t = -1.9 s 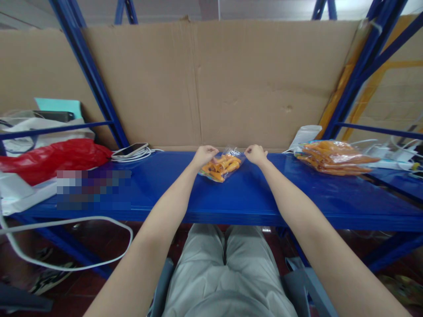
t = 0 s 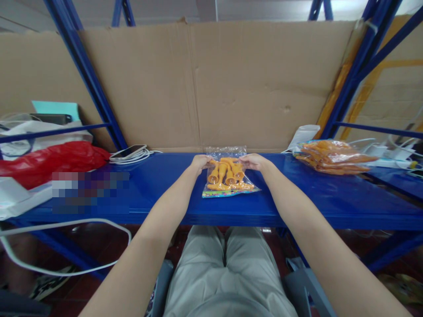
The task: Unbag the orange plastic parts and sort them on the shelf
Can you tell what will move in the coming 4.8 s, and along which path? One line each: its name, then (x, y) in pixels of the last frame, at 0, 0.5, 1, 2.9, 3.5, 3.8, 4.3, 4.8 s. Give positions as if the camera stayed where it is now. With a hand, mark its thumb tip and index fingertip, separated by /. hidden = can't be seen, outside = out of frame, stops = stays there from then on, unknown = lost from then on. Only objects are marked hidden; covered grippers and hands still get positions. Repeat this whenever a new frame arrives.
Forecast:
clear plastic bag with colorful header: (227, 172) (228, 174) (229, 175) (227, 175) (225, 176) (219, 174) (212, 172) (218, 173)
bunch of orange plastic parts: (227, 174) (227, 175) (228, 175) (227, 175) (225, 177) (220, 175) (213, 173) (219, 174)
right hand: (239, 159)/(239, 159) (241, 162)/(240, 158) (245, 164)/(242, 160) (241, 160)/(235, 163) (242, 166)/(240, 172) (233, 162)/(235, 172) (229, 166)/(231, 173) (229, 156)/(229, 161)

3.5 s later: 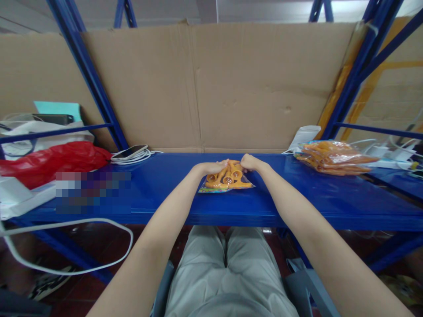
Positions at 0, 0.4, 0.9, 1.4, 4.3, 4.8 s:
clear plastic bag with colorful header: (226, 176) (221, 175) (214, 172) (219, 173) (341, 147) (345, 143)
bunch of orange plastic parts: (227, 177) (221, 176) (214, 173) (220, 174) (337, 149) (339, 144)
left hand: (227, 163)/(230, 161) (231, 154)/(229, 158) (230, 163)/(224, 158) unknown
right hand: (244, 166)/(241, 172) (234, 163)/(236, 173) (230, 166)/(232, 173) (230, 156)/(230, 162) (328, 131)/(339, 129) (258, 162)/(256, 157)

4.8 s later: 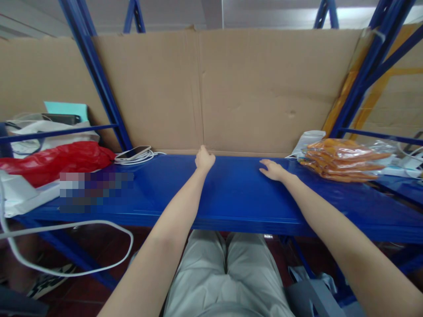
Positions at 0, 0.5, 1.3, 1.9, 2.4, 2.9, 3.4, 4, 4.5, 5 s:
bunch of orange plastic parts: (345, 151) (345, 151) (345, 151) (345, 151) (345, 151) (345, 151) (345, 151) (345, 151) (338, 149) (337, 149)
left hand: (210, 155)/(206, 146) (154, 162)/(139, 151) (176, 142)/(175, 138) (200, 159)/(202, 163) stops
right hand: (261, 166)/(259, 161) (257, 169)/(255, 166) (258, 169)/(256, 166) (261, 172)/(258, 168) (263, 172)/(259, 168) (273, 164)/(270, 166) (354, 143)/(342, 138) (349, 147)/(340, 136) (321, 151)/(323, 151) (318, 151)/(312, 151)

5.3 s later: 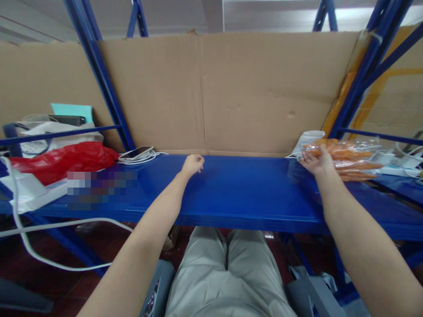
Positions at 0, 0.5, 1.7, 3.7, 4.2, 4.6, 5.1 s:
clear plastic bag with colorful header: (341, 148) (322, 146) (245, 166) (241, 159) (239, 166) (242, 168) (245, 165)
bunch of orange plastic parts: (335, 148) (318, 144) (245, 165) (242, 162) (239, 166) (243, 168) (245, 168)
left hand: (202, 160)/(205, 164) (202, 161)/(205, 165) (205, 162)/(207, 165) (227, 150)/(230, 154) (222, 160)/(223, 167) (226, 167)/(227, 172) (225, 159)/(227, 162)
right hand: (319, 148)/(311, 148) (306, 148)/(310, 148) (267, 157)/(273, 154) unknown

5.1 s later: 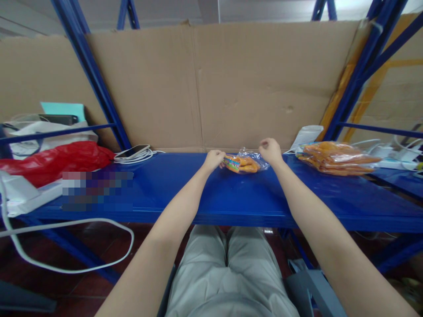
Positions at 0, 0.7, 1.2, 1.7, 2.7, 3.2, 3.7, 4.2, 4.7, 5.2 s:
clear plastic bag with colorful header: (243, 162) (239, 152) (242, 145) (245, 142) (247, 141) (251, 137) (254, 128) (242, 113) (244, 154) (236, 160)
bunch of orange plastic parts: (243, 165) (239, 154) (244, 149) (247, 149) (244, 149) (246, 149) (248, 155) (246, 161) stops
left hand: (223, 156)/(225, 159) (228, 143)/(228, 145) (228, 143)/(227, 140) (236, 133)/(238, 133) (239, 144)/(239, 141) (240, 140)/(241, 137) (239, 127)/(243, 125) (230, 115)/(233, 119) (222, 158)/(233, 153) (219, 156)/(217, 143)
right hand: (259, 148)/(258, 145) (240, 148)/(239, 151) (254, 135)/(254, 137) (256, 127)/(252, 129) (257, 119)/(257, 121) (257, 130)/(257, 131) unknown

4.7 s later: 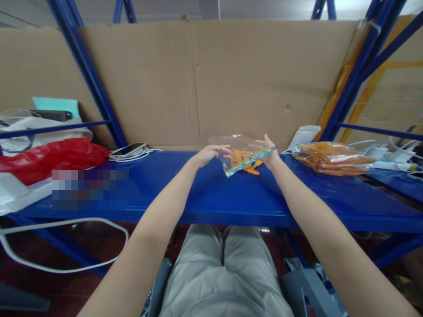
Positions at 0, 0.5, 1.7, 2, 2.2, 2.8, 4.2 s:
clear plastic bag with colorful header: (241, 153) (233, 159) (234, 165) (234, 163) (230, 165) (235, 159) (247, 146)
left hand: (218, 157)/(230, 152) (215, 155)/(214, 142) (214, 153)/(216, 153) (212, 150)/(214, 152) (209, 146)/(212, 151) (217, 143)/(220, 150) (233, 165)/(251, 157)
right hand: (260, 130)/(253, 140) (247, 151)/(250, 151) (252, 149)/(249, 151) (251, 148)/(248, 150) (248, 148)/(245, 151) (257, 143)/(252, 145) (272, 135)/(267, 138)

